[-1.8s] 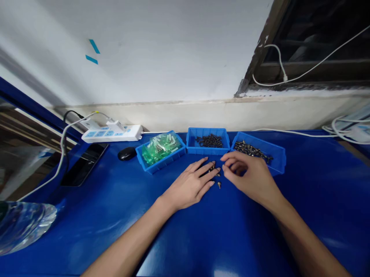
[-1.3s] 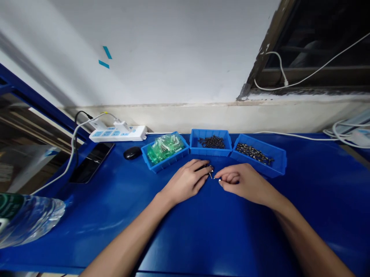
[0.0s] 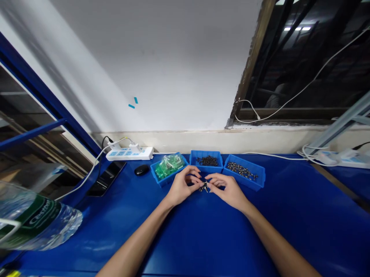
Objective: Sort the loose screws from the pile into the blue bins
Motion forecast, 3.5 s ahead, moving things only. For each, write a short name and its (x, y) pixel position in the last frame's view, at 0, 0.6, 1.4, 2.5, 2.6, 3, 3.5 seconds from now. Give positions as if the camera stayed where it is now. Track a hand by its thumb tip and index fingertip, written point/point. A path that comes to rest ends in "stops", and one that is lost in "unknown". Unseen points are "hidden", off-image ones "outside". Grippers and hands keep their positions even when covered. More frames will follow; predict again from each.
left hand: (204, 183)/(199, 174) (204, 185)/(203, 182) (197, 190)/(200, 188) (196, 185)/(198, 185) (199, 183)/(200, 178) (201, 185)/(201, 173) (203, 191)/(207, 186)
right hand: (205, 185)/(204, 181) (209, 180)/(208, 178) (220, 168)/(219, 167) (208, 180)/(206, 180) (207, 183)/(205, 181) (203, 190)/(201, 183) (232, 163)/(232, 160)

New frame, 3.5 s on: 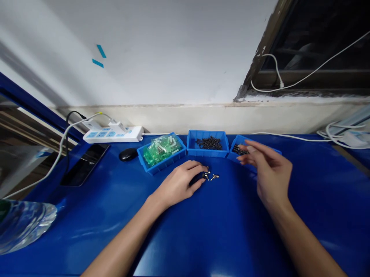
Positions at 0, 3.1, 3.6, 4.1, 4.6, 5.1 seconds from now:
left hand: (204, 179)/(209, 173) (199, 182)/(195, 185) (199, 182)/(201, 180) (200, 179)/(201, 177) (201, 178)/(202, 180) (204, 168)/(204, 169)

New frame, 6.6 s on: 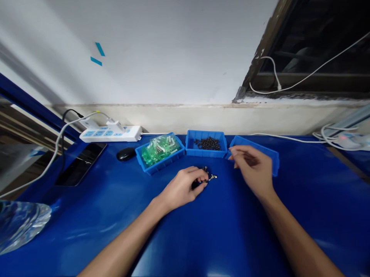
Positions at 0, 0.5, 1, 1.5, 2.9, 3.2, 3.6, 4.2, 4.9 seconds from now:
left hand: (206, 182)/(208, 184) (211, 173)/(195, 166) (204, 177)/(211, 171) (210, 185)/(215, 179) (201, 173)/(204, 174) (202, 173)/(205, 174) (205, 179)/(211, 174) (200, 173)/(203, 171) (199, 173)/(203, 170)
right hand: (232, 151)/(230, 151) (206, 179)/(204, 175) (231, 148)/(232, 148) (218, 177)/(215, 177) (217, 176)/(210, 175) (213, 173)/(211, 171) (219, 165)/(216, 162) (218, 164)/(213, 164) (211, 173)/(205, 172)

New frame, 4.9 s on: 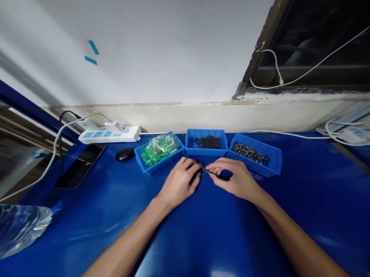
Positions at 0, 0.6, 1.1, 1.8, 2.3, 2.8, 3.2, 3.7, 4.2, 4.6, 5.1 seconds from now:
left hand: (199, 172)/(203, 169) (200, 173)/(201, 175) (199, 168)/(198, 169) (203, 170)/(207, 168) (198, 172)/(204, 171) (201, 171)/(200, 171) (203, 170)/(201, 168) (203, 174)/(203, 177) (200, 175)/(202, 179) (201, 166)/(200, 169) (197, 166)/(201, 166)
right hand: (211, 172)/(205, 171) (238, 147)/(238, 142) (214, 162)/(210, 161) (213, 162)/(211, 161) (231, 148)/(230, 140) (205, 173)/(201, 170) (205, 173)/(204, 169) (232, 147)/(237, 144) (227, 148)/(225, 153) (201, 158)/(214, 171) (210, 156)/(217, 170)

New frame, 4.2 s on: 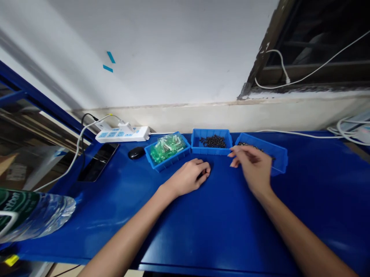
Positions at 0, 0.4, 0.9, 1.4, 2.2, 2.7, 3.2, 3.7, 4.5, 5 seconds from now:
blue plastic bin: (212, 142) (212, 142) (212, 142) (212, 142) (213, 147) (214, 148) (214, 149) (216, 129) (213, 145) (222, 142)
blue plastic bin: (261, 152) (261, 152) (261, 152) (261, 152) (261, 152) (261, 152) (261, 152) (261, 152) (265, 153) (222, 152)
bunch of black screws: (214, 142) (214, 142) (214, 142) (214, 142) (214, 149) (214, 154) (216, 178) stops
bunch of silver and dark screws: (251, 151) (251, 151) (251, 151) (251, 151) (251, 151) (251, 151) (251, 151) (251, 151) (264, 151) hidden
left hand: (206, 173)/(208, 177) (206, 164)/(205, 167) (203, 164)/(207, 165) (204, 160)/(206, 159) (198, 156)/(199, 160) (210, 163)/(205, 165) (211, 169)/(217, 158) (207, 147)/(214, 144) (207, 152)/(211, 155) (228, 182)/(209, 133)
right hand: (232, 147)/(230, 152) (207, 157)/(219, 169) (215, 155)/(222, 168) (222, 154)/(214, 145) (231, 149)/(231, 139) (230, 153)/(234, 146) (234, 157)/(238, 156) (246, 140)/(252, 132) (257, 162)/(261, 133) (227, 179)/(236, 131)

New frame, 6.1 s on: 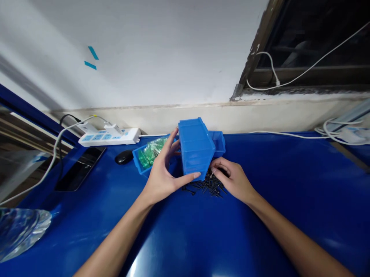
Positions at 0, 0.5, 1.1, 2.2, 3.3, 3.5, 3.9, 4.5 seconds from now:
blue plastic bin: (151, 156) (151, 156) (151, 156) (151, 155) (163, 172) (170, 168) (204, 155) (197, 151)
blue plastic bin: (196, 148) (209, 145) (260, 144) (252, 152) stops
clear bag of green parts: (151, 152) (151, 152) (151, 152) (156, 151) (186, 163) (198, 165) (204, 170) (212, 176)
left hand: (200, 173)/(177, 126) (215, 166)/(194, 121) (213, 172)/(207, 152) (174, 181)/(171, 192) (181, 192)/(163, 146) (188, 193)/(177, 147) (220, 180)/(200, 139) (211, 165)/(189, 124)
right hand: (212, 168)/(208, 170) (215, 171)/(210, 161) (258, 151)/(249, 150) (173, 161)/(170, 162) (201, 180)/(195, 157) (207, 181)/(201, 159) (216, 174)/(211, 154) (232, 172)/(221, 155)

